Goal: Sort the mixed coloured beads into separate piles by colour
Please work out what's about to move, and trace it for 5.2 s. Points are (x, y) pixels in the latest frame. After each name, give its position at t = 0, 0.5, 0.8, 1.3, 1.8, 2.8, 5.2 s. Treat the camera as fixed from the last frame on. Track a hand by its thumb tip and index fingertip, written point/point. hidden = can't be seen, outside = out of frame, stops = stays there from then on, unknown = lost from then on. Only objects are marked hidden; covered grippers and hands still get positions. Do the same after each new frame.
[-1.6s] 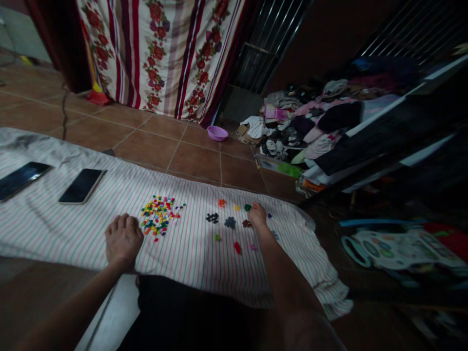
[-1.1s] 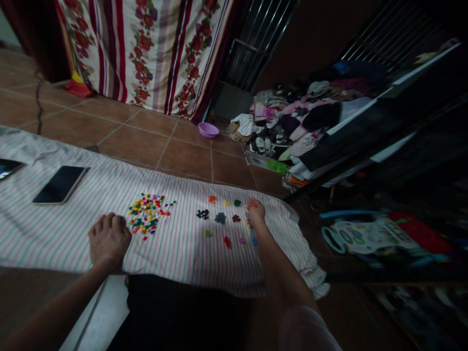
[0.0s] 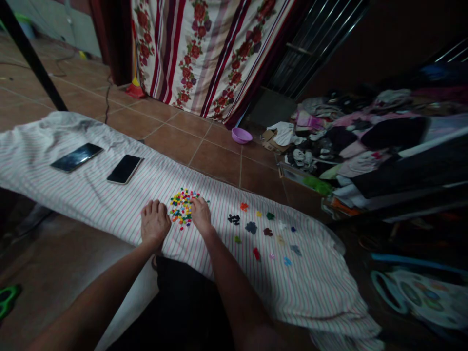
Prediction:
right hand: (193, 205)/(187, 201) (193, 204)/(189, 204) (193, 206)/(189, 204) (202, 204)/(200, 202) unknown

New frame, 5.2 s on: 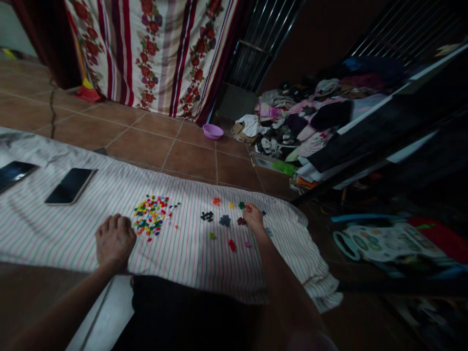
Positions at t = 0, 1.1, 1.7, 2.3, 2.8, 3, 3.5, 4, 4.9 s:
orange bead: (176, 227) (174, 227) (211, 203) (217, 203) hidden hidden hidden hidden hidden
right hand: (247, 210)/(242, 206) (174, 228)/(172, 228) (212, 205)/(207, 203) (221, 205)/(218, 201) (219, 205)/(218, 198) (219, 205)/(217, 198) (220, 204)/(217, 199) (218, 208)/(211, 207) (173, 221)/(167, 216)

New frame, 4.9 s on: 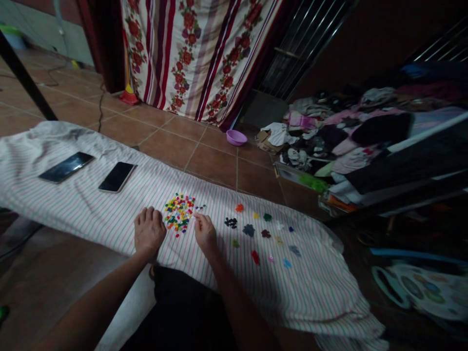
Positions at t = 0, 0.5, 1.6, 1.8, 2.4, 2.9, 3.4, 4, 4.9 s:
left hand: (160, 220)/(160, 216) (160, 220)/(159, 216) (159, 221)/(160, 216) (160, 221)/(160, 216) (159, 221)/(159, 217) (159, 221)/(159, 217) (160, 222)/(160, 219) (158, 226)/(156, 220) (154, 256)/(155, 243)
right hand: (199, 222)/(193, 216) (198, 221)/(193, 215) (195, 222)/(194, 222) (191, 223)/(191, 224) (194, 222)/(194, 221) (197, 223)/(194, 217) (197, 232)/(192, 228) (199, 247)/(196, 242) unknown

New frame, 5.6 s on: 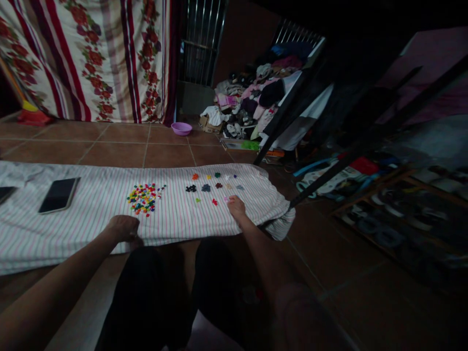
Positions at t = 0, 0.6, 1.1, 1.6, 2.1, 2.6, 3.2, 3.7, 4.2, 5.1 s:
right hand: (231, 203)/(227, 198) (225, 202)/(227, 197) (224, 201)/(223, 198) (225, 201)/(223, 197) (227, 203)/(225, 195) (227, 203)/(224, 196) (223, 201)/(223, 198) (225, 198)/(226, 196) (220, 204)/(219, 201) (210, 201)/(211, 197)

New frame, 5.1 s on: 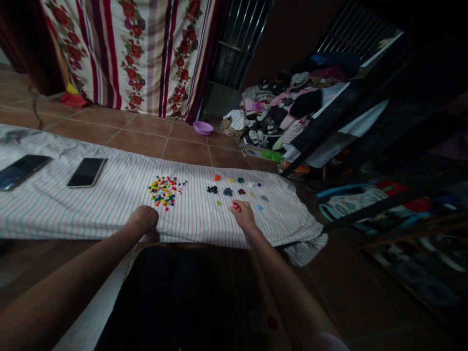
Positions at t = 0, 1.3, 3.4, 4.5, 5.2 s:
right hand: (231, 207)/(232, 203) (170, 203)/(167, 199) (227, 209)/(223, 205) (250, 212)/(247, 208) (255, 209)/(254, 206)

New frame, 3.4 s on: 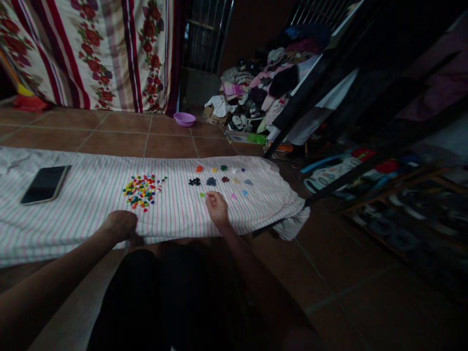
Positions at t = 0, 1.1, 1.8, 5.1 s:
right hand: (208, 199)/(205, 195) (234, 198)/(231, 194) (237, 195)/(237, 191) (238, 175)/(237, 171)

